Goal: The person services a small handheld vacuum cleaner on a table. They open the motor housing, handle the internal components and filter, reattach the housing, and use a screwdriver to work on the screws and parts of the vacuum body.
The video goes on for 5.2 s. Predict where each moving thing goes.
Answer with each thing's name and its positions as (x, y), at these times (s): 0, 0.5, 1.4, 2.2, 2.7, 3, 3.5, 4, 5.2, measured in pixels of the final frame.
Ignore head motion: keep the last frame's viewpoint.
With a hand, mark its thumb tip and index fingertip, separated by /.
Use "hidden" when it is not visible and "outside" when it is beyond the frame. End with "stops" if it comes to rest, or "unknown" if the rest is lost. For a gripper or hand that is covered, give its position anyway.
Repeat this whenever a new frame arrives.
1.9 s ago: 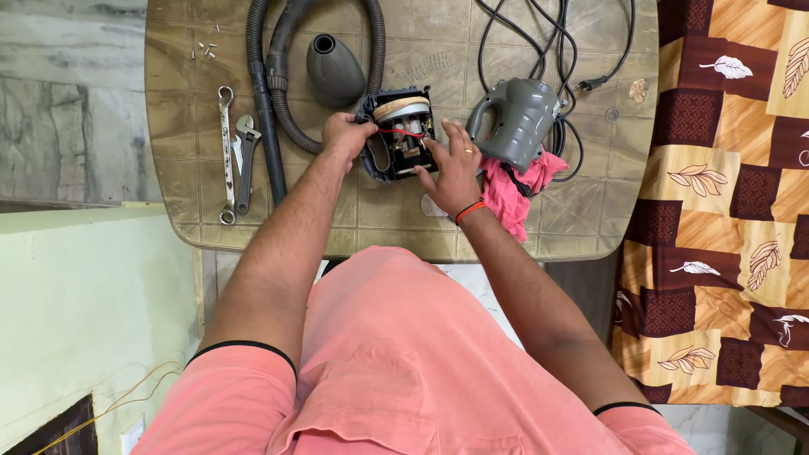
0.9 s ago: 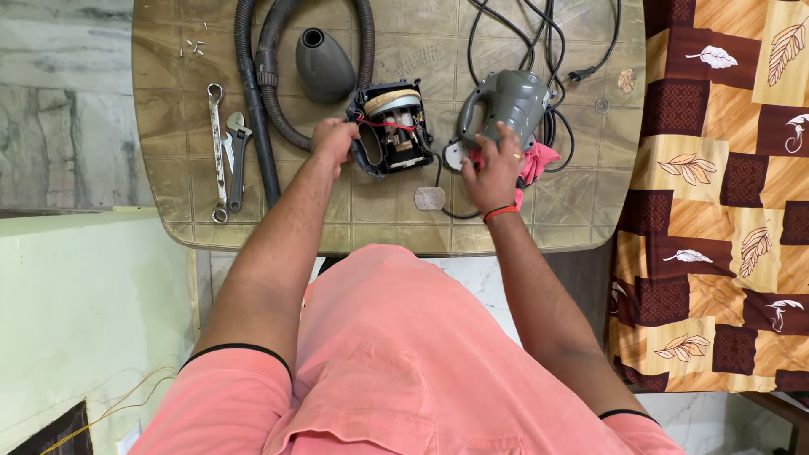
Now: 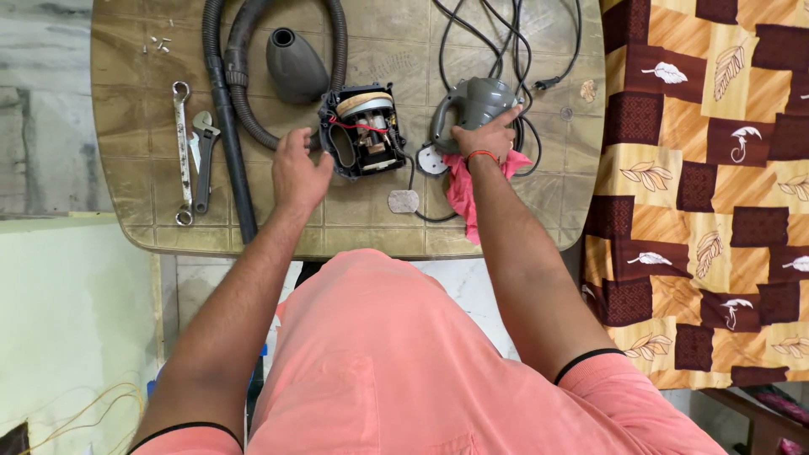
grey vacuum housing cover: (480, 106) (484, 89) (503, 106) (423, 122) (408, 116) stops
vacuum body with motor: (364, 130) (364, 130) (364, 130) (364, 130) (348, 129) (347, 131) (346, 131) (344, 134) (339, 134)
left hand: (330, 147)/(309, 120) (337, 147)/(325, 128) (383, 136)/(383, 123) (351, 148)/(356, 141) (366, 145)/(356, 131) (370, 149)/(358, 128) (368, 149)/(357, 128) (366, 151)/(353, 130) (368, 147)/(347, 132)
right hand: (447, 126)/(532, 96) (456, 118)/(531, 79) (519, 127)/(441, 83) (408, 157)/(460, 83) (392, 147)/(443, 71) (391, 147)/(443, 71) (393, 148)/(443, 72) (386, 151)/(437, 73) (394, 142)/(429, 65)

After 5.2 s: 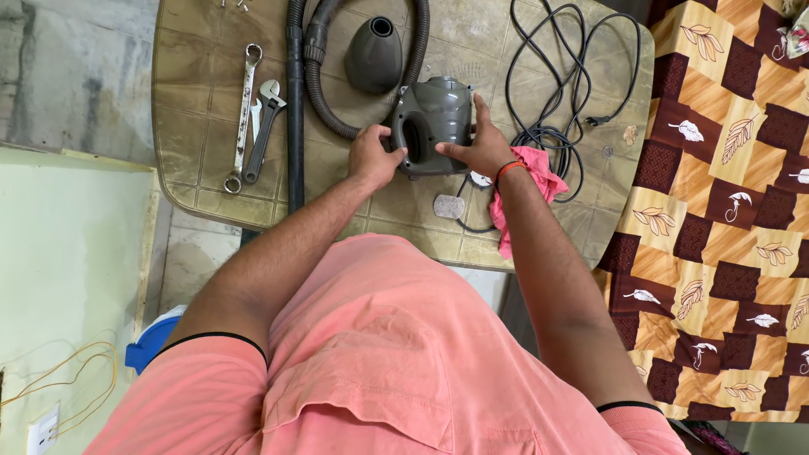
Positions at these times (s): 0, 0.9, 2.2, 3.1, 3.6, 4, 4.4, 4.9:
grey vacuum housing cover: (435, 123) (429, 119) (428, 128) (424, 130) (429, 147) (422, 153) (411, 152) (412, 150)
vacuum body with motor: (425, 136) (425, 136) (430, 134) (429, 133) (451, 132) (450, 123) (426, 119) (423, 115)
left hand: (408, 147)/(391, 128) (401, 137)/(384, 125) (410, 112)/(410, 115) (410, 106)/(407, 112) (412, 121)/(412, 110) (403, 138)/(406, 108) (390, 136)/(393, 108) (390, 138)/(394, 110)
right hand: (435, 149)/(481, 87) (425, 144)/(473, 83) (424, 150)/(464, 75) (410, 150)/(468, 78) (430, 140)/(447, 113) (451, 150)/(463, 108) (444, 138)/(450, 111) (448, 137)/(452, 114)

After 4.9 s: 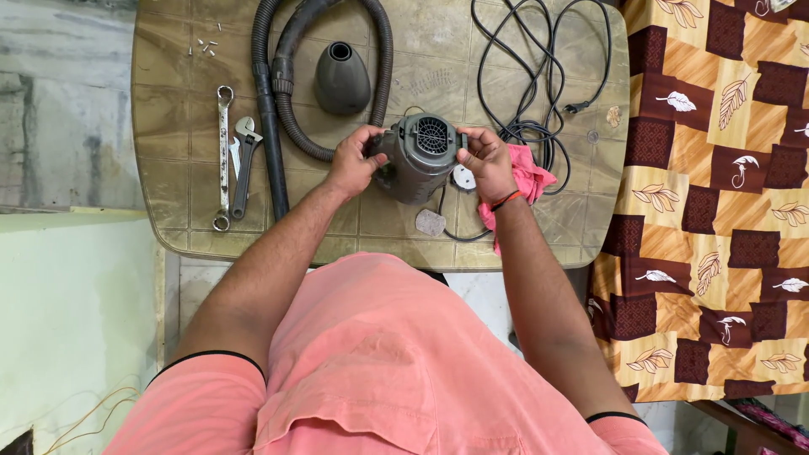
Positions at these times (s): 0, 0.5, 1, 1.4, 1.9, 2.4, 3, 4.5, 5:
grey vacuum housing cover: (416, 164) (402, 164) (405, 162) (405, 160) (407, 154) (408, 146) (405, 152) (401, 121) (397, 125)
vacuum body with motor: (423, 148) (408, 151) (408, 149) (410, 148) (412, 143) (413, 139) (410, 146) (402, 138) (399, 141)
left hand: (393, 155)/(393, 127) (392, 156)/(393, 129) (404, 160)/(402, 114) (404, 149)/(404, 111) (407, 139)/(396, 108) (393, 156)/(394, 124) (392, 181)/(387, 144) (397, 145)/(393, 157) (392, 146)/(394, 163)
right hand: (451, 146)/(453, 122) (410, 190)/(425, 103) (410, 181)/(421, 108) (410, 177)/(421, 106) (410, 168)/(424, 98) (414, 160)/(430, 94) (411, 169)/(421, 95) (432, 126)/(407, 141) (415, 128)/(409, 140)

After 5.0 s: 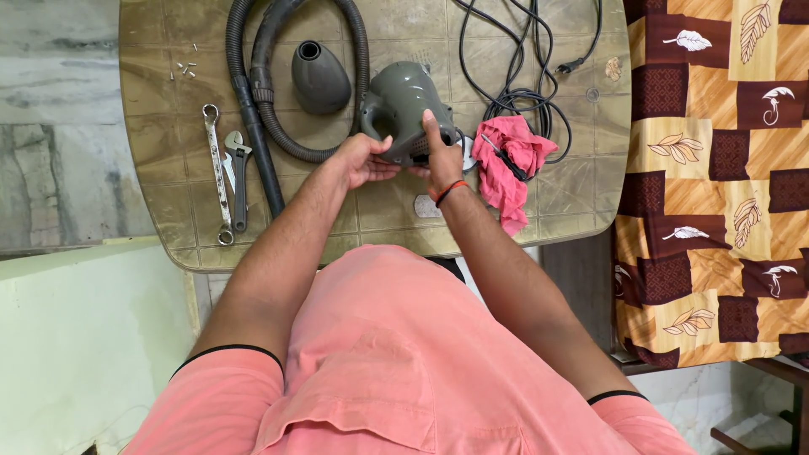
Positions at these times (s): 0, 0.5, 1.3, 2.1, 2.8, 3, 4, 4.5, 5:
grey vacuum housing cover: (404, 107) (402, 118) (376, 152) (341, 161) (345, 180) (348, 184) (352, 188) (361, 177) (360, 171)
vacuum body with motor: (408, 124) (406, 129) (378, 155) (345, 164) (351, 173) (353, 176) (356, 182) (365, 168) (360, 162)
left hand: (402, 130)/(406, 148) (395, 142)/(399, 153) (367, 182)/(363, 171) (331, 196)/(323, 181) (364, 104)/(341, 123) (379, 113)/(349, 134) (381, 106)/(362, 120) (365, 139)/(359, 111) (342, 121)/(345, 95)
right hand: (424, 107)/(419, 121) (459, 123)/(459, 117) (396, 150)/(399, 159) (330, 150)/(362, 149) (325, 159)/(357, 156) (329, 159)/(356, 158) (329, 174)/(369, 155) (331, 201)/(369, 147) (337, 201)/(387, 142)

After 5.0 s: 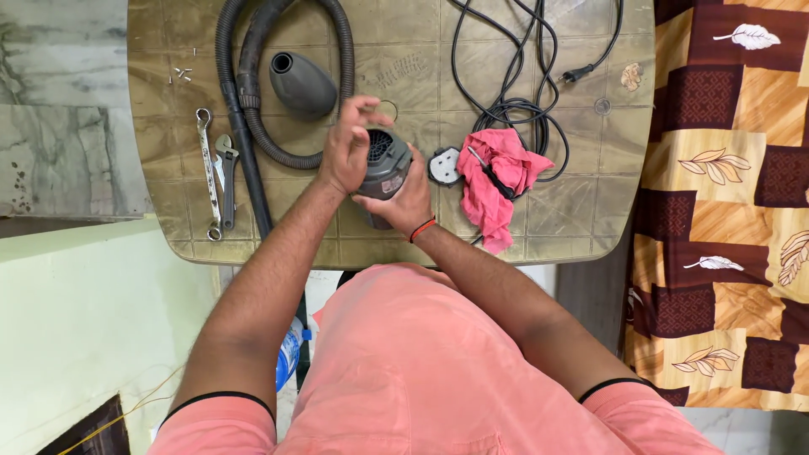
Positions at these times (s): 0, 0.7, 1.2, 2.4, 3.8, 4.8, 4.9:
grey vacuum housing cover: (383, 172) (406, 135) (417, 119) (398, 136) (449, 128) (524, 149) (526, 150)
vacuum body with motor: (384, 163) (412, 138) (422, 123) (404, 140) (456, 131) (532, 153) (534, 155)
left hand: (362, 129)/(370, 100) (411, 175)/(393, 160) (424, 153)/(395, 146) (411, 161)/(340, 138) (479, 181)/(442, 141) (521, 219)/(489, 167) (520, 222)/(487, 170)
right hand: (359, 199)/(412, 144) (407, 120)/(420, 103) (429, 92)/(426, 96) (388, 118)/(399, 122) (452, 126)/(485, 116) (292, 60)/(291, 59) (296, 62)/(297, 62)

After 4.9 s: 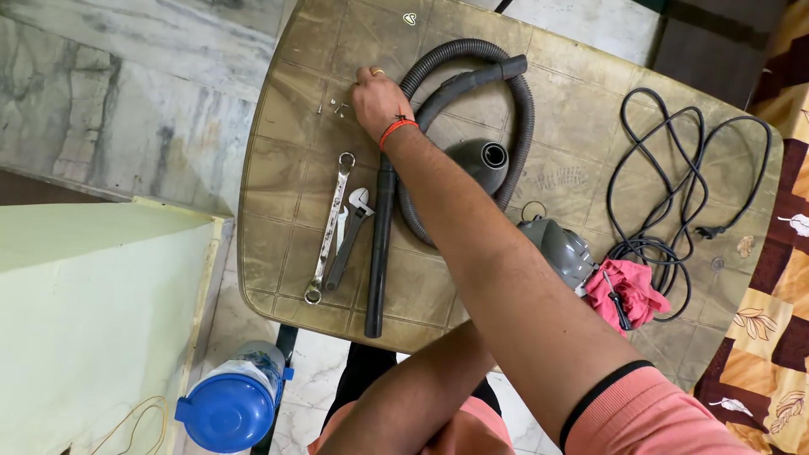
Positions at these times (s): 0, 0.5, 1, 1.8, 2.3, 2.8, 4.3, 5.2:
grey vacuum housing cover: (560, 252) (553, 250) (526, 242) (490, 209) (493, 205) (485, 200) (462, 214) (453, 210)
vacuum body with motor: (566, 258) (560, 257) (532, 250) (497, 215) (500, 210) (493, 207) (468, 221) (458, 217)
small silver screw: hidden hidden hidden (531, 227) (541, 226) (553, 202) (503, 228) hidden
left hand: (540, 314)/(519, 257) (518, 304)/(496, 248) (515, 297)/(488, 243) (486, 257)/(470, 216) (476, 221)/(471, 209) (483, 252)/(461, 199) (443, 267)/(435, 197) (434, 259)/(425, 188)
right hand: (364, 100)/(363, 100) (353, 98)/(346, 90) (455, 227)/(450, 215) (529, 227)/(532, 219) (542, 218)/(542, 212) (548, 193)/(548, 190) (500, 225)/(512, 195) (503, 227)/(502, 212)

